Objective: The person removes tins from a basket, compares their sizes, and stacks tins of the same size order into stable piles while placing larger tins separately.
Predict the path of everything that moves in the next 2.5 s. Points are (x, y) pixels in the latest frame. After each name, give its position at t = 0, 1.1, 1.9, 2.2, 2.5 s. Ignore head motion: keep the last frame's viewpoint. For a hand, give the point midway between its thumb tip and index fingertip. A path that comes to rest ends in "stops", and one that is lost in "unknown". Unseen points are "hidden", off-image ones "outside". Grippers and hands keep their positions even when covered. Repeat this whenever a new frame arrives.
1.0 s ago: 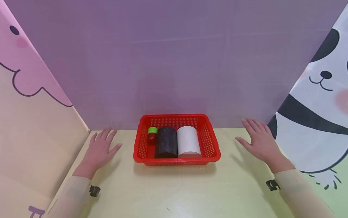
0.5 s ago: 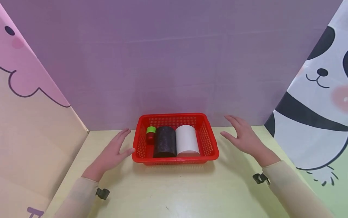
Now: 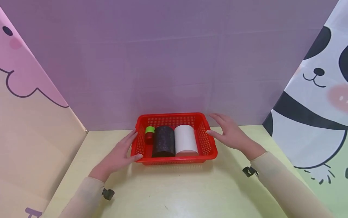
right hand: (213, 124) (189, 128) (187, 133) stops

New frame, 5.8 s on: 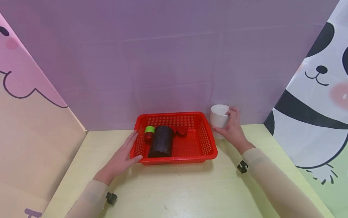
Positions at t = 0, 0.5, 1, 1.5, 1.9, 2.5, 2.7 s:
right hand: (225, 120) (224, 123) (223, 124) (227, 120) (231, 115) (198, 114) (186, 117)

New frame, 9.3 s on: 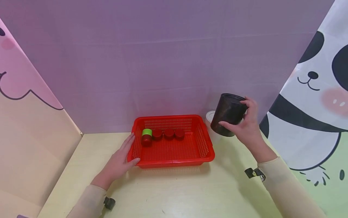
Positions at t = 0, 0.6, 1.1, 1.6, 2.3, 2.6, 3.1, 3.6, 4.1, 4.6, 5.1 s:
large black tin: (228, 114) (243, 113) (247, 116) (242, 120) (236, 126) stops
right hand: (235, 112) (248, 111) (250, 115) (245, 120) (240, 126) (239, 126) (243, 119) (210, 113) (186, 127) (183, 132) (184, 133)

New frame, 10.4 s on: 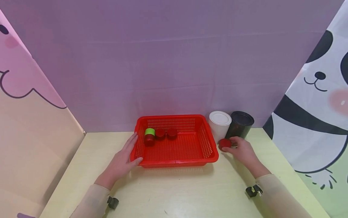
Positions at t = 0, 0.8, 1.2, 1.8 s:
right hand: (230, 143) (222, 128) (208, 125) (190, 120)

